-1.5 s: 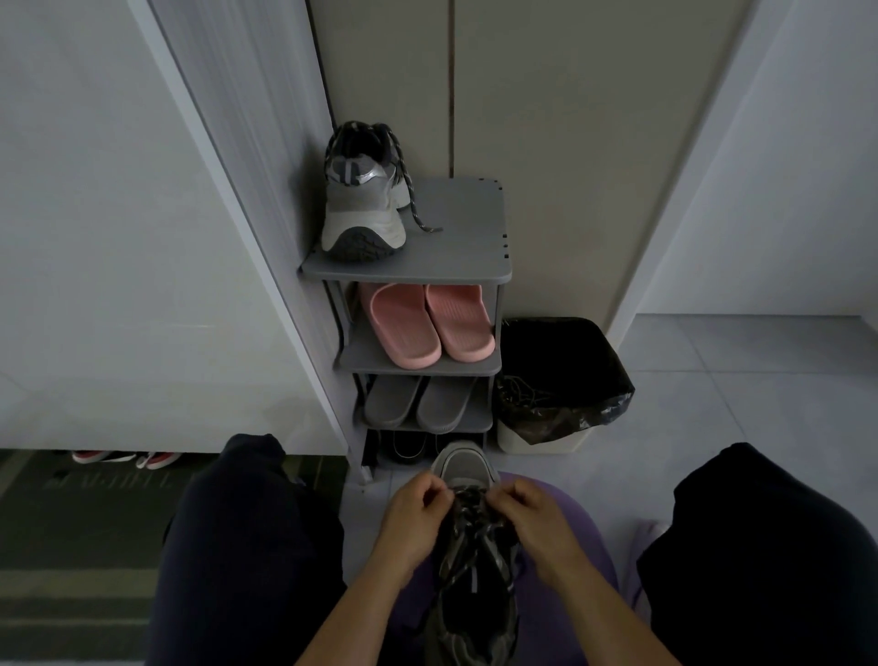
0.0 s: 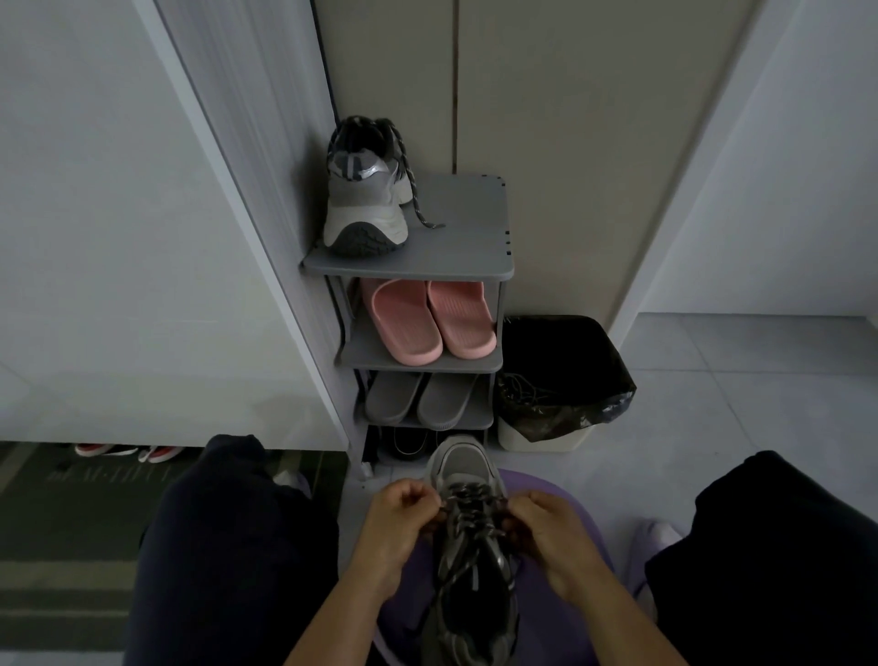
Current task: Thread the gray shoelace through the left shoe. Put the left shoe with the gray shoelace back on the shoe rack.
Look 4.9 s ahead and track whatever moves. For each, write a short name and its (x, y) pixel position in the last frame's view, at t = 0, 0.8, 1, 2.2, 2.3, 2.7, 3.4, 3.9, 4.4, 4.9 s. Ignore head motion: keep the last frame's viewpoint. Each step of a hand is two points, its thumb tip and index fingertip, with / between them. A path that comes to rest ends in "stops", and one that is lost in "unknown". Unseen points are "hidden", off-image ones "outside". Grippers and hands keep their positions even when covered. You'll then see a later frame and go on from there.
gray patterned shoelace: (472, 514) (472, 518) (473, 516) (469, 519) (470, 517) (472, 517) (475, 522) (475, 517) (474, 522) (487, 525)
left hand: (441, 500)/(445, 502) (461, 508)/(459, 512) (438, 506)/(440, 512) (448, 518)/(450, 518) (444, 518)/(449, 519) (444, 519)/(448, 524) (440, 547)/(425, 566) (434, 542)/(411, 532) (467, 562)/(455, 492) (480, 559)/(482, 487)
right hand: (505, 504)/(504, 515) (484, 517)/(488, 530) (505, 511)/(507, 524) (484, 522)/(490, 530) (488, 521)/(492, 531) (494, 518)/(497, 531) (524, 526)/(536, 551) (523, 528)/(546, 545) (493, 554)/(506, 540) (475, 560)/(488, 479)

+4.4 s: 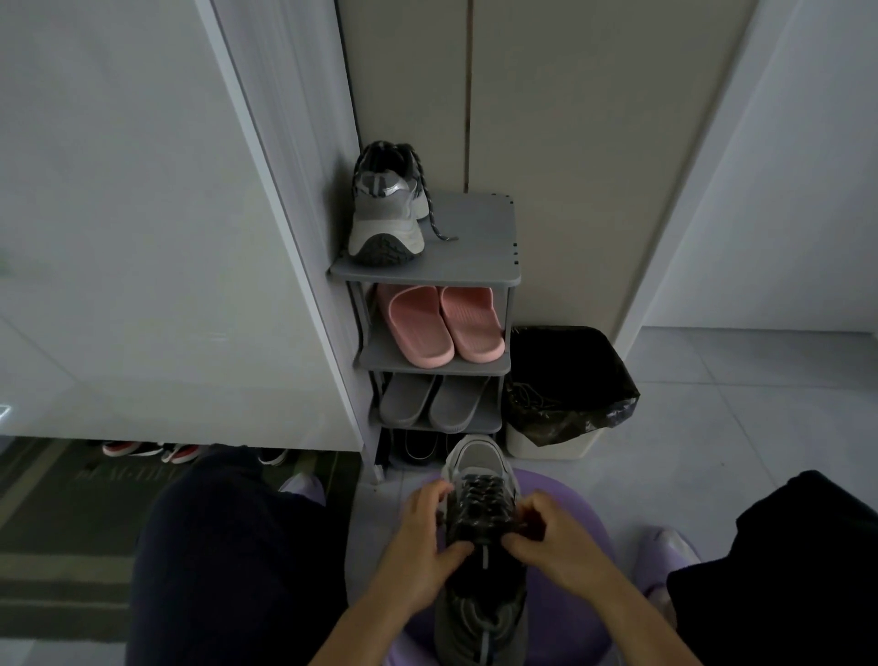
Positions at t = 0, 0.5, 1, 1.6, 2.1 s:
gray sneaker: (481, 555) (487, 556) (493, 520) (498, 235) (473, 218)
gray patterned shoelace: (483, 508) (495, 510) (493, 471) (502, 168) (472, 150)
left hand: (476, 545)/(465, 480) (489, 541)/(490, 474) (511, 534)/(483, 459) (490, 190)/(480, 154) (459, 156)/(458, 150)
right hand: (501, 538)/(513, 524) (484, 543)/(496, 469) (496, 503)/(507, 446) (505, 190)/(518, 149) (474, 156)/(470, 152)

